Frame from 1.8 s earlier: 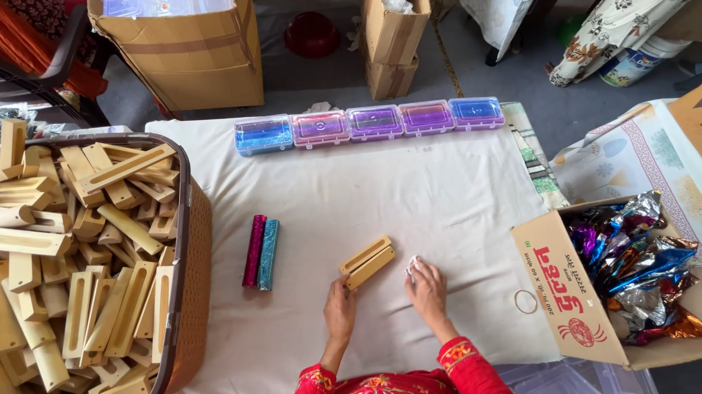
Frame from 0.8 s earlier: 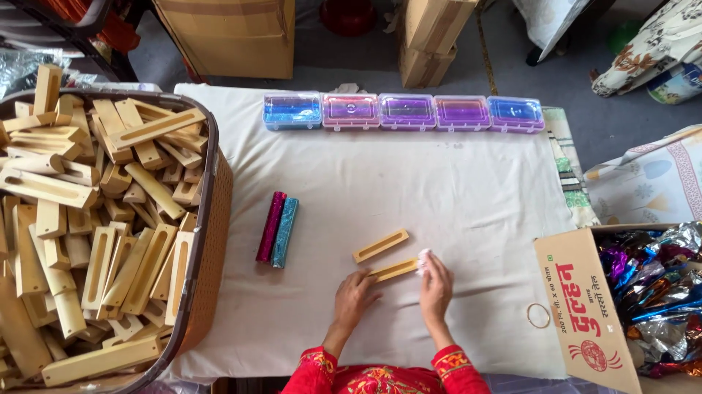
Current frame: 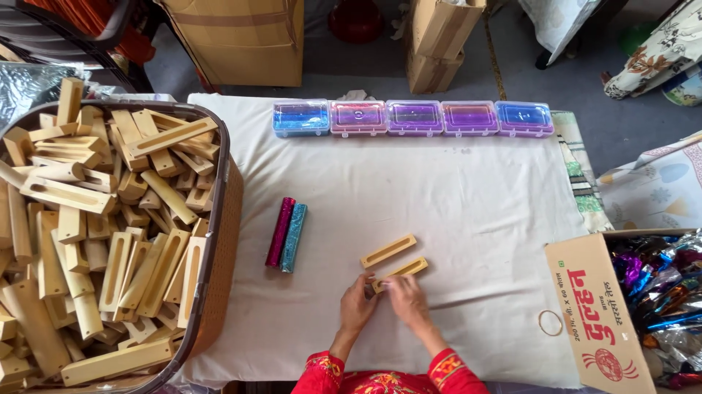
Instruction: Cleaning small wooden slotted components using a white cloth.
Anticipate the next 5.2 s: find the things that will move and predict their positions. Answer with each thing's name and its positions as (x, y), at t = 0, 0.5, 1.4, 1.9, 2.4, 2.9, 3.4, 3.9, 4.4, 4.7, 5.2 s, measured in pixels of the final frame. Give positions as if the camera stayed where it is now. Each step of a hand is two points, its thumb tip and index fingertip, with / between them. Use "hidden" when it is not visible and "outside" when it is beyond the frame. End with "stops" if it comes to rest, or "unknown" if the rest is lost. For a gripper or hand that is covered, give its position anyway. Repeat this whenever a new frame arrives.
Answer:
slotted wooden piece: (403, 273) (386, 246) (361, 234) stops
slotted wooden piece: (388, 251) (388, 251) (408, 269) stops
small white cloth: (385, 283) (453, 280) (387, 278) (414, 266) (389, 275) (388, 275) (401, 269) (394, 275) (402, 269) (396, 274) (395, 278)
left hand: (379, 295)/(373, 274) (367, 273)/(363, 256) (385, 293)/(377, 277) (387, 291)/(377, 275) (384, 290)/(375, 272) (384, 290)/(375, 272) (386, 291)/(375, 272) (385, 291)/(374, 272) (386, 291)/(376, 271) (383, 291)/(377, 273) (384, 292)/(378, 277)
right hand: (390, 285)/(389, 277) (453, 291)/(451, 281) (389, 292)/(387, 284) (410, 281)/(410, 271) (399, 292)/(390, 274) (394, 293)/(380, 278) (400, 286)/(399, 272) (401, 291)/(392, 277) (403, 285)/(400, 271) (403, 288)/(393, 278) (402, 290)/(394, 279)

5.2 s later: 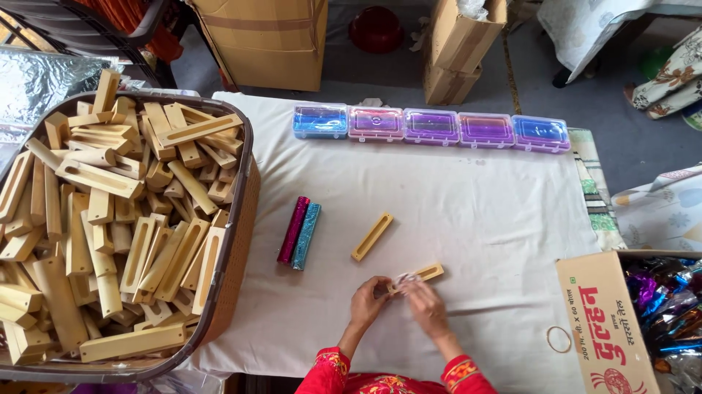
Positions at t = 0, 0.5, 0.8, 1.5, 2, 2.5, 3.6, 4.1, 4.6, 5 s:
slotted wooden piece: (418, 278) (421, 278) (418, 284) (407, 278) (404, 276) hidden (393, 266) stops
small white cloth: (405, 281) (398, 282) (439, 277) (422, 276) (435, 268) (421, 286) (417, 321) (423, 290) (418, 279) (410, 278)
left hand: (392, 295)/(387, 280) (389, 294)/(387, 280) (391, 297)/(387, 281) (386, 293)/(383, 280) (387, 293)/(385, 282) (396, 284)/(381, 262) (407, 275)/(401, 268) (385, 279)/(380, 287) (402, 278)/(399, 279) (395, 273)/(392, 268)
right hand: (411, 294)/(404, 283) (400, 299)/(392, 290) (443, 285)/(441, 275) (413, 290)/(409, 279) (415, 286)/(417, 266) (439, 275)/(434, 263) (418, 297)/(410, 282) (437, 272)/(425, 276) (425, 277)/(421, 271) (419, 272)/(430, 271)

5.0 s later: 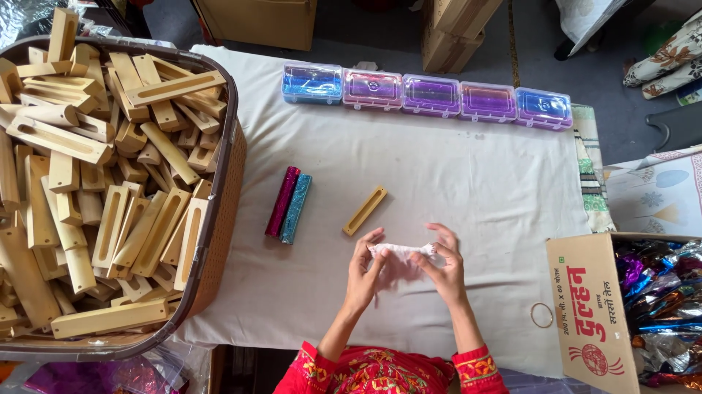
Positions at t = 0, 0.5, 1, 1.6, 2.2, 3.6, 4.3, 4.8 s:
slotted wooden piece: (399, 254) (399, 254) (399, 254) (399, 254) (398, 258) (409, 263) (416, 264) (417, 272)
small white cloth: (403, 258) (406, 257) (405, 269) (408, 270) (421, 255) (405, 264) (398, 267) (391, 271)
left hand: (388, 252)/(385, 247) (399, 269)/(371, 223) (376, 265)/(395, 241) (388, 271)/(378, 249) (377, 273)/(378, 261) (382, 279)/(378, 265) stops
right hand: (413, 253)/(424, 252) (413, 270)/(418, 237) (432, 269)/(423, 267) (403, 275)/(403, 269) (408, 276)/(410, 254) (404, 275)/(403, 254) (402, 283)/(390, 265) (399, 287)/(388, 271)

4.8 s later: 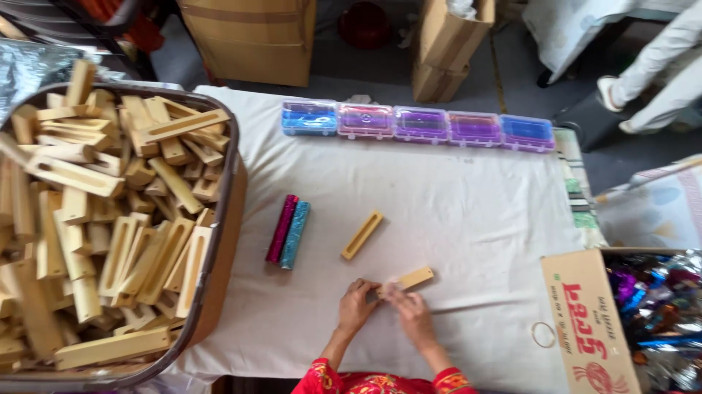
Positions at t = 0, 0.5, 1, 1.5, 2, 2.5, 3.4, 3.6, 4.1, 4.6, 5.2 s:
slotted wooden piece: (363, 234) (363, 234) (363, 234) (363, 234) (363, 234) (363, 234) (363, 234) (363, 234) (365, 232) (390, 279) (408, 264)
slotted wooden piece: (407, 281) (405, 281) (404, 278) (403, 277) (405, 275) (399, 280) (397, 280) (399, 281) (397, 277) (390, 266) hidden
small white cloth: (389, 289) (390, 289) (391, 286) (377, 286) (387, 282) (430, 271) (485, 268) (488, 277) (488, 277) (488, 277) (491, 269)
left hand: (378, 301)/(377, 284) (379, 300)/(377, 284) (378, 297)/(375, 281) (369, 291)/(370, 278) (375, 293)/(375, 283) (381, 291)/(378, 281) (376, 295)/(370, 279) (380, 294)/(374, 279) (352, 256)/(353, 241) (372, 269)/(382, 273) (381, 271)/(388, 256)
right hand: (399, 305)/(387, 289) (402, 307)/(383, 294) (403, 303)/(387, 285) (390, 302)/(375, 286) (395, 302)/(382, 284) (426, 289)/(423, 269) (457, 280)/(469, 259) (430, 283)/(441, 263) (409, 284)/(410, 267) (406, 286)/(403, 265) (447, 273)/(459, 254)

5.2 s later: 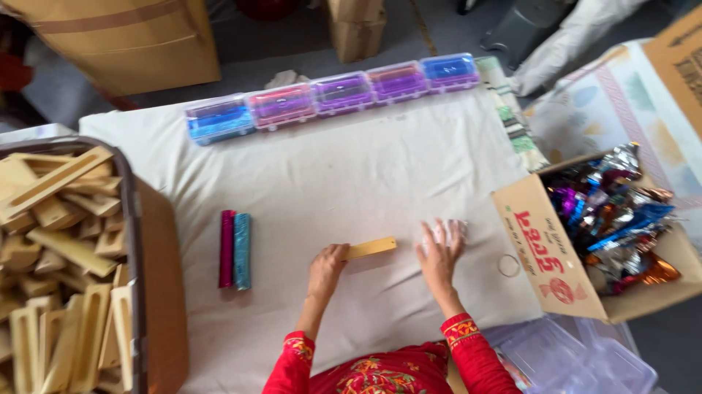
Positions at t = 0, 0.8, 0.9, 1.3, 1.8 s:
small white cloth: (449, 233) (497, 229) stops
left hand: (346, 262)/(348, 246) (344, 274)/(336, 249) (343, 278)/(333, 251) (339, 276)/(333, 259) (335, 276)/(331, 259)
right hand: (410, 247)/(416, 225) (387, 264)/(384, 233) (381, 261)/(376, 230) (383, 260)/(377, 237) (380, 259)/(378, 240)

